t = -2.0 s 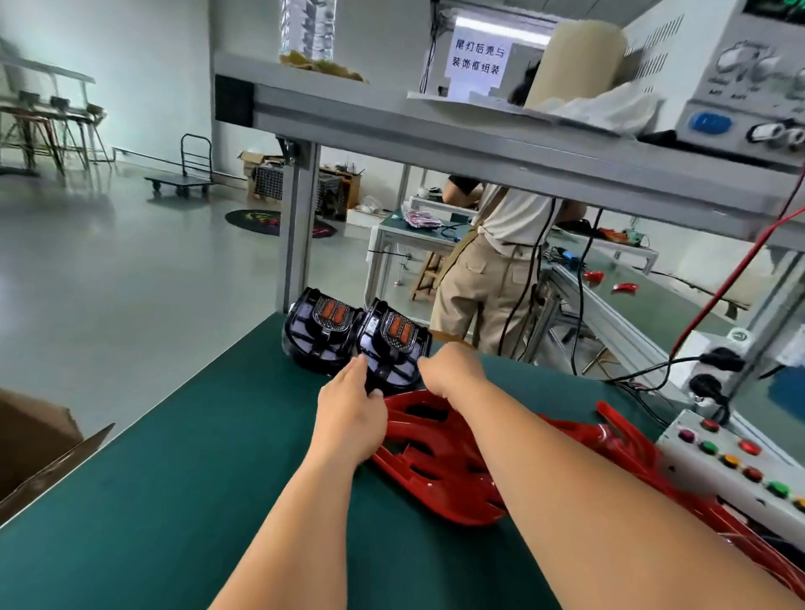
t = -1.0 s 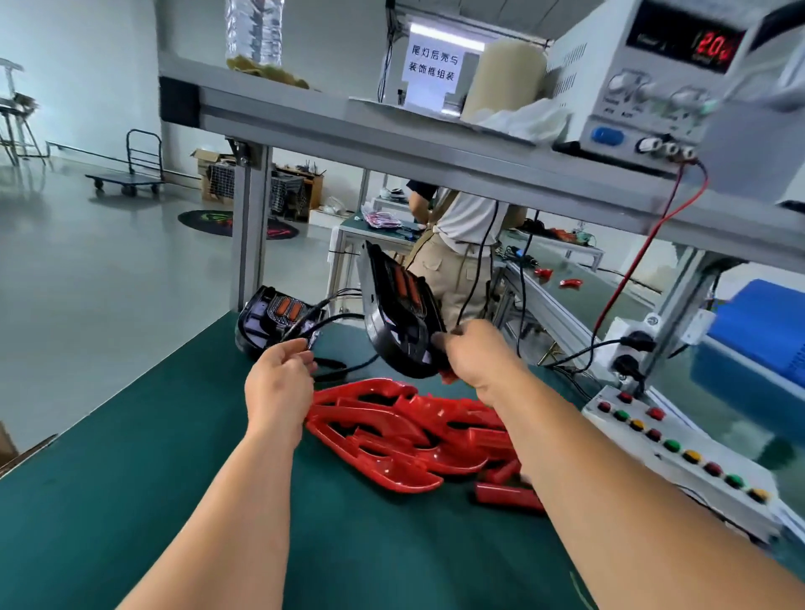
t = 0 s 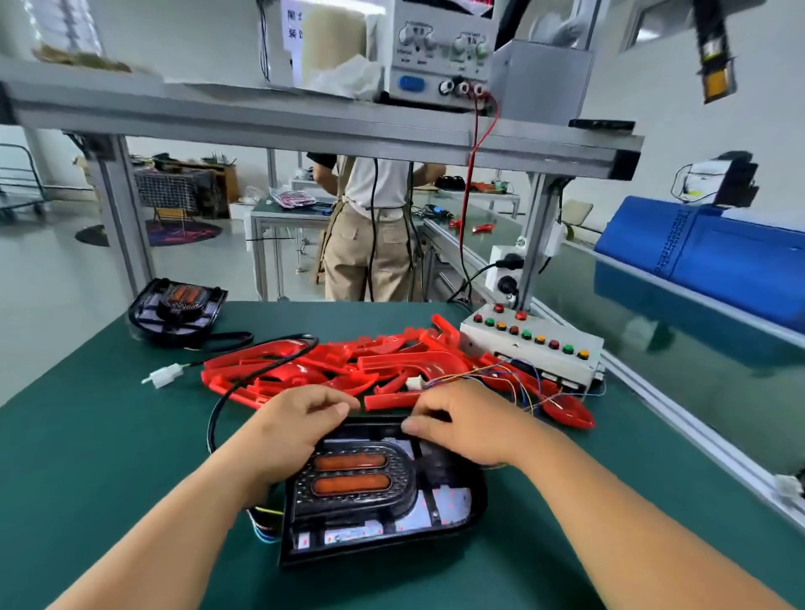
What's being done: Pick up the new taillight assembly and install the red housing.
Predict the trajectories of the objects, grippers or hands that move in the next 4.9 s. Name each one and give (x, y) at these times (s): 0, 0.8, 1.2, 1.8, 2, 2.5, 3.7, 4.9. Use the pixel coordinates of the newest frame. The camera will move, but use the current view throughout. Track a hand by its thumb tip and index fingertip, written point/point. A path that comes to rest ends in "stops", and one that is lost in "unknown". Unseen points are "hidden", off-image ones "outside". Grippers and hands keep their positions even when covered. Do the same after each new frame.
black taillight assembly with orange lenses: (381, 491) (353, 440) (348, 437) (342, 425) (344, 404) (346, 374) (354, 362) (383, 355)
curved red housing piece: (443, 348) (428, 350) (358, 440) (350, 447) (346, 432) (363, 402) (370, 395) (393, 378)
left hand: (347, 402)/(366, 411) (307, 373)/(317, 364) (287, 361)/(317, 397) (299, 372)/(277, 350) (324, 385)/(308, 360) (309, 371)/(304, 325) (335, 411)/(326, 338) (347, 379)/(351, 363)
right hand: (401, 419)/(420, 434) (432, 371)/(438, 362) (376, 451)/(364, 432) (364, 465)/(354, 438) (356, 450)/(350, 419) (404, 364)/(388, 380) (409, 365)/(390, 345) (460, 338)/(409, 352)

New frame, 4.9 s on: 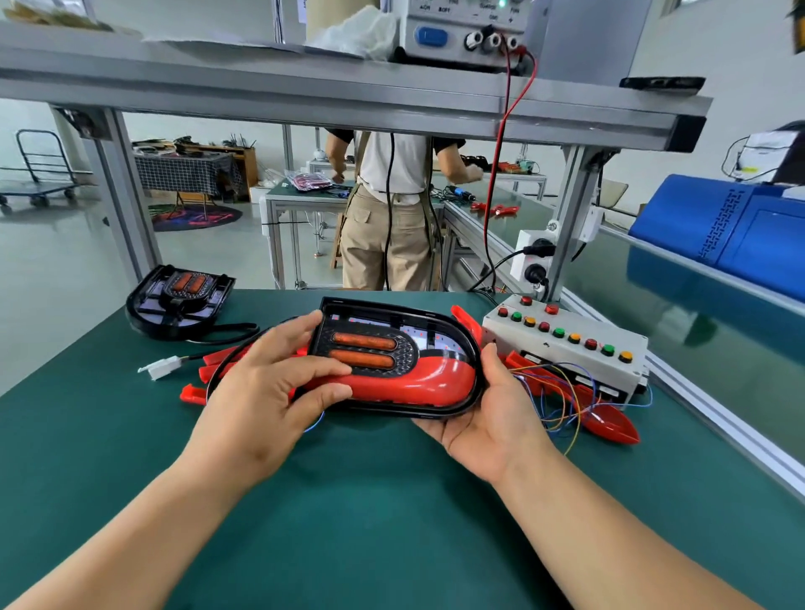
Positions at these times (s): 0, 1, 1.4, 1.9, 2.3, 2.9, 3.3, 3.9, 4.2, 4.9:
black taillight assembly with orange lenses: (395, 357) (396, 358) (397, 353) (381, 340) (372, 340) (363, 342) (362, 340) (379, 342) (393, 347) (378, 406)
curved red housing piece: (405, 386) (409, 392) (407, 387) (385, 383) (375, 392) (367, 391) (364, 392) (385, 384) (397, 387) (392, 432)
curved red housing piece: (196, 395) (196, 395) (196, 395) (196, 395) (196, 395) (196, 395) (196, 395) (196, 395) (196, 395) (206, 379)
left hand: (351, 388)/(357, 368) (359, 400)/(358, 383) (349, 387)/(355, 378) (322, 375)/(320, 359) (328, 375)/(310, 304) (302, 374)/(313, 313) (328, 380)/(307, 307) (314, 374)/(330, 322) (236, 330)/(249, 305) (189, 391)/(182, 391)
right hand: (483, 337)/(425, 353) (491, 333)/(440, 341) (494, 331)/(432, 335) (424, 376)/(407, 332) (425, 390)/(408, 343) (415, 383)/(401, 340) (418, 375)/(401, 336) (431, 370)/(422, 341) (450, 365)/(436, 347) (426, 401)/(413, 390)

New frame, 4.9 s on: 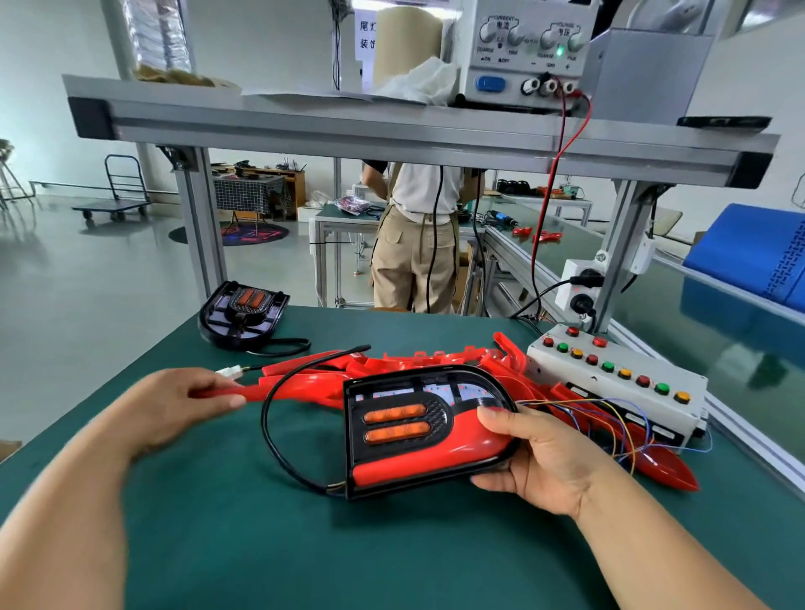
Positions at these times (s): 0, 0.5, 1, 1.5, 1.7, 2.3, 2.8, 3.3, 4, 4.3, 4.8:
curved red housing piece: (438, 455) (427, 465) (426, 469) (427, 469) (426, 469) (438, 473) (442, 475) (438, 468) (443, 477) stops
curved red housing piece: (283, 391) (368, 353) (434, 381) (438, 382) (439, 382) (440, 385) (443, 379) (443, 372) (446, 384) stops
left hand: (252, 400)/(247, 399) (310, 361)/(306, 358) (376, 384)/(364, 374) (381, 397)/(391, 375) (381, 393)/(389, 375) (385, 398)/(388, 357) (382, 393)/(392, 371) (382, 381)/(373, 365) (396, 395)/(394, 381) (392, 389)/(396, 378) (401, 402)/(400, 391)
right hand: (474, 427)/(459, 415) (456, 439)/(451, 401) (458, 439)/(454, 400) (458, 438)/(455, 397) (458, 440)/(455, 397) (484, 378)/(455, 383) (487, 378)/(454, 379) (484, 384)/(453, 372) (499, 367)/(446, 385) (500, 371)/(445, 384) (479, 382)/(457, 380)

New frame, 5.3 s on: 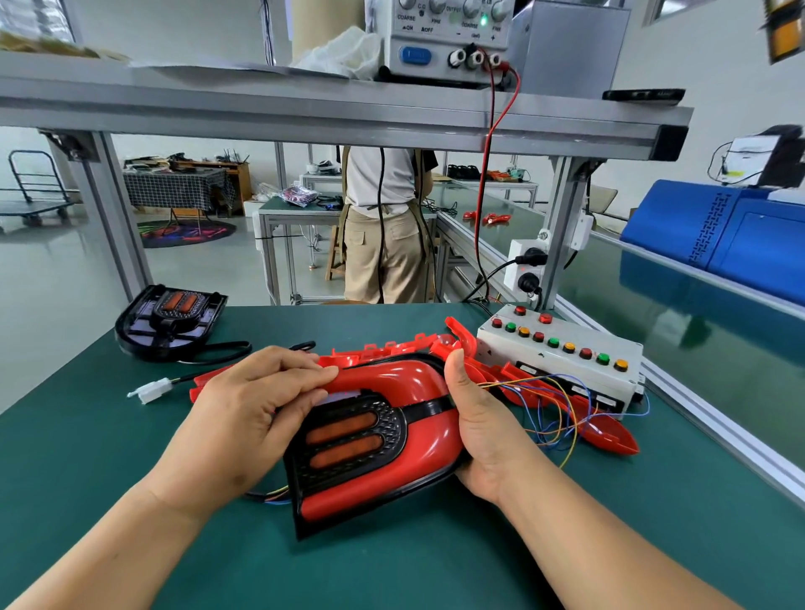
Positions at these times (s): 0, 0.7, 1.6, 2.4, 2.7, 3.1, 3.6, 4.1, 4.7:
curved red housing piece: (389, 475) (388, 473) (389, 476) (390, 476) (388, 474) (391, 473) (392, 467) (368, 482) (369, 483)
curved red housing piece: (380, 380) (382, 379) (383, 380) (384, 378) (382, 378) (373, 379) (376, 371) (369, 393) (367, 397)
left hand: (316, 398)/(336, 375) (329, 392)/(342, 374) (333, 405)/(348, 387) (329, 392)/(345, 375) (330, 392)/(341, 374) (318, 370)/(317, 351) (321, 380)/(329, 365) (315, 382)/(320, 366) (311, 378)/(315, 368)
right hand: (445, 354)/(391, 373) (441, 359)/(392, 371) (424, 365)/(402, 372) (431, 365)/(401, 373) (429, 367)/(404, 372) (424, 369)/(407, 368) (430, 362)/(413, 359) (402, 388)/(387, 387) (411, 389)/(393, 384)

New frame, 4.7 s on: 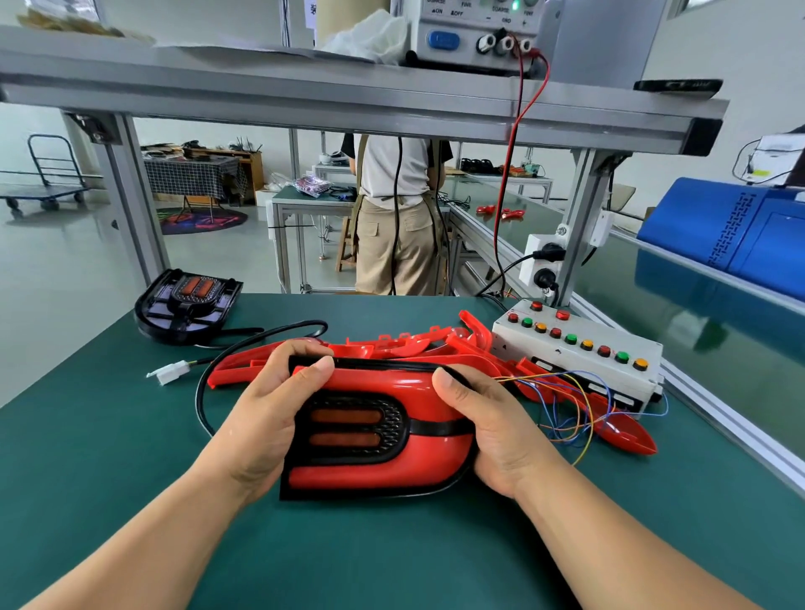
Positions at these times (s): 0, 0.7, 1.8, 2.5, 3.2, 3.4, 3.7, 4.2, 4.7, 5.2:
black taillight assembly with orange lenses: (376, 428) (375, 426) (363, 405) (362, 409) (362, 409) (362, 409) (364, 407) (368, 366) (387, 360) (388, 359)
curved red housing piece: (386, 470) (386, 469) (366, 588) (374, 390) (383, 425) (384, 428) (377, 430) (375, 407) (394, 401) (393, 397)
curved red housing piece: (389, 385) (388, 383) (372, 369) (376, 369) (376, 369) (376, 369) (377, 371) (384, 333) (398, 324) (399, 324)
left hand: (331, 365)/(334, 354) (334, 365)/(330, 340) (310, 352)/(315, 337) (344, 394)/(356, 381) (357, 428)/(372, 406) (358, 434)/(372, 411) (329, 418)/(341, 371) (318, 411)/(332, 344) (334, 406)/(352, 356) (327, 395)/(350, 368)
right hand: (430, 379)/(411, 374) (432, 378)/(414, 376) (389, 599)/(375, 572) (427, 388)/(426, 370) (422, 394)/(430, 397) (419, 398)/(436, 390) (416, 399)/(440, 384) (424, 387)/(438, 361) (440, 369)/(422, 354) (444, 360)/(422, 367)

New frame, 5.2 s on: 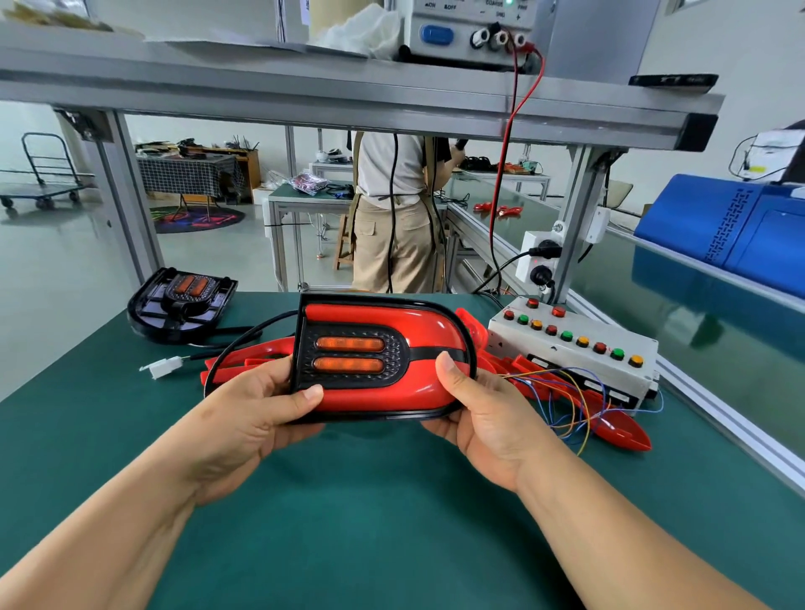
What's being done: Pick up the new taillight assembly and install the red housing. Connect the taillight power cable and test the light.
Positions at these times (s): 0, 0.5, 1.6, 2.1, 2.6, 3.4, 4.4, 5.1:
black taillight assembly with orange lenses: (381, 357) (361, 378) (377, 440) stops
curved red housing piece: (387, 395) (371, 407) (384, 448) stops
curved red housing piece: (392, 322) (377, 338) (388, 404) stops
black taillight power cable with white plug: (163, 367) (163, 367) (163, 367) (172, 354) (90, 223) (438, 342) (439, 347) (438, 371)
white tester connector with colored wires: hidden hidden (479, 379) (469, 380) (457, 369) (449, 349) (448, 355) (445, 377)
left hand: (320, 393)/(344, 366) (290, 422)/(321, 389) (145, 325)/(158, 321) (177, 330)/(174, 359) (116, 260)/(123, 244) (429, 328)/(438, 333) (434, 331)/(434, 347) (313, 317)/(331, 331)
right hand: (438, 358)/(416, 365) (431, 383)/(414, 408) (476, 376)/(477, 363) (475, 377)/(480, 374) (461, 369)/(461, 365) (458, 361)/(458, 359) (459, 357)/(461, 370) (456, 375)/(451, 362)

